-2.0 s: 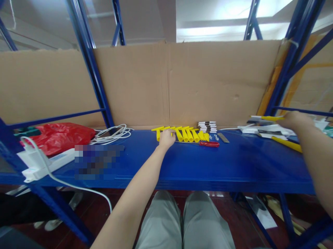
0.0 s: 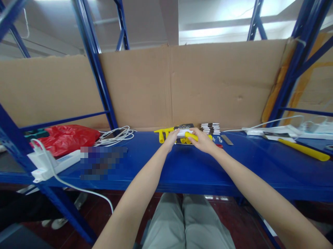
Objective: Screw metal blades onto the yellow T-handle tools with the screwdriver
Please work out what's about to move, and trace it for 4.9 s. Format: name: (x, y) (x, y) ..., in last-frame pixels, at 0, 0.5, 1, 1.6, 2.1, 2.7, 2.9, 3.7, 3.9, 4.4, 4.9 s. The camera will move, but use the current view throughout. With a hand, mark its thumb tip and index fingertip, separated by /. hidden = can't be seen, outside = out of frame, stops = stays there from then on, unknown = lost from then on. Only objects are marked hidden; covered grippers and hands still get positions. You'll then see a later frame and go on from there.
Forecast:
yellow T-handle scraper: (189, 136) (186, 133) (187, 133) (187, 136) (177, 133) (175, 136) (175, 138) (176, 140) (176, 140) (168, 137) (163, 142)
black and white cardboard sleeve: (184, 131) (182, 129) (182, 129) (183, 130) (187, 135) (210, 118) (206, 121) (207, 122) (207, 122) (210, 122) (210, 122)
red-handled screwdriver: (218, 146) (218, 146) (218, 146) (218, 146) (218, 146) (218, 146) (218, 146) (218, 146) (218, 146) (218, 146) (207, 146)
left hand: (179, 129)/(183, 131) (173, 126)/(176, 128) (168, 119)/(179, 122) (177, 128)/(178, 124) (177, 129)/(171, 125) (175, 132)/(171, 127) (177, 133)/(173, 127) (178, 133)/(171, 127) (178, 133)/(172, 127) (172, 130)/(172, 126) (168, 134)/(168, 130)
right hand: (188, 137)/(188, 131) (195, 129)/(195, 130) (192, 130)/(195, 132) (194, 128)/(196, 130) (197, 128)/(200, 131) (218, 117)/(219, 116) (213, 119)/(215, 117) (213, 123)/(210, 119) (210, 126)/(205, 124) (208, 143)/(212, 147) (208, 148)/(209, 149)

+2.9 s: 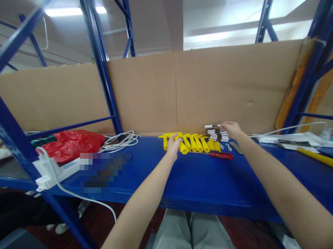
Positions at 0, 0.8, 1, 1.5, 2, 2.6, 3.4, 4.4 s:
yellow T-handle scraper: (181, 145) (181, 147) (181, 147) (173, 144) (168, 149) (168, 155) stops
red-handled screwdriver: (218, 156) (218, 156) (218, 156) (218, 156) (217, 158) (221, 149) stops
left hand: (182, 140)/(178, 133) (183, 140)/(176, 133) (184, 140)/(177, 133) (177, 136)/(177, 133) (173, 140)/(173, 137) (177, 148)/(178, 146) stops
right hand: (220, 125)/(222, 123) (220, 129)/(217, 124) (217, 132)/(212, 130) (216, 152)/(220, 155) (215, 156)/(217, 157) (218, 149)/(219, 149) (217, 148)/(217, 148) (218, 147)/(217, 147)

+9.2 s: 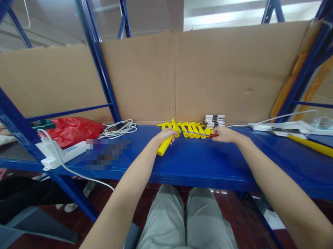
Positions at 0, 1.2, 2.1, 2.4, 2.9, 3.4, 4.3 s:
yellow T-handle scraper: (166, 141) (168, 144) (168, 145) (168, 144) (168, 145) (168, 144) (176, 146)
left hand: (177, 135)/(176, 135) (178, 139)/(178, 139) (178, 139)/(178, 140) (178, 139)/(178, 140) (178, 139)/(178, 139) (178, 137)/(179, 137) (188, 140)/(188, 140)
right hand: (212, 138)/(215, 139) (215, 140)/(218, 142) (215, 142)/(218, 143) (216, 143)/(218, 143) (216, 142)/(217, 141) (213, 145)/(215, 144) (194, 136)/(193, 136)

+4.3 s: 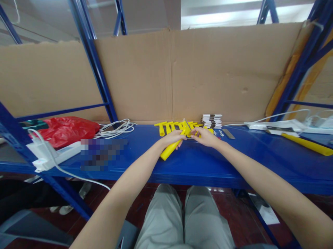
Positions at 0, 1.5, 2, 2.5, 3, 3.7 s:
yellow T-handle scraper: (173, 145) (173, 144) (173, 144) (173, 144) (173, 145) (200, 135)
red-handled screwdriver: hidden (207, 137) (207, 137) (208, 140) (218, 143) (218, 143)
metal scraper blade: (189, 132) (228, 133) hidden hidden hidden hidden
left hand: (186, 139)/(185, 139) (184, 137)/(184, 136) (184, 137)/(184, 136) (183, 137)/(183, 137) (184, 136)/(185, 136) (210, 128)/(211, 130)
right hand: (191, 135)/(190, 135) (224, 135)/(224, 137) (218, 129)/(215, 132) (208, 143)/(208, 142) (215, 142)/(217, 143) (226, 131)/(221, 133)

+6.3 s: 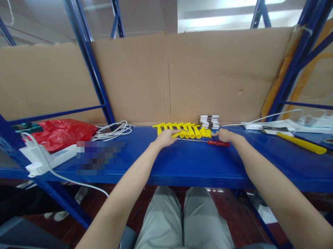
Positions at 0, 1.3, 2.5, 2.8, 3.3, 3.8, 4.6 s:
yellow T-handle scraper: hidden (175, 132) (166, 145) stops
red-handled screwdriver: (216, 143) (216, 143) (212, 137) stops
right hand: (216, 138)/(212, 137) (209, 139)/(214, 142) stops

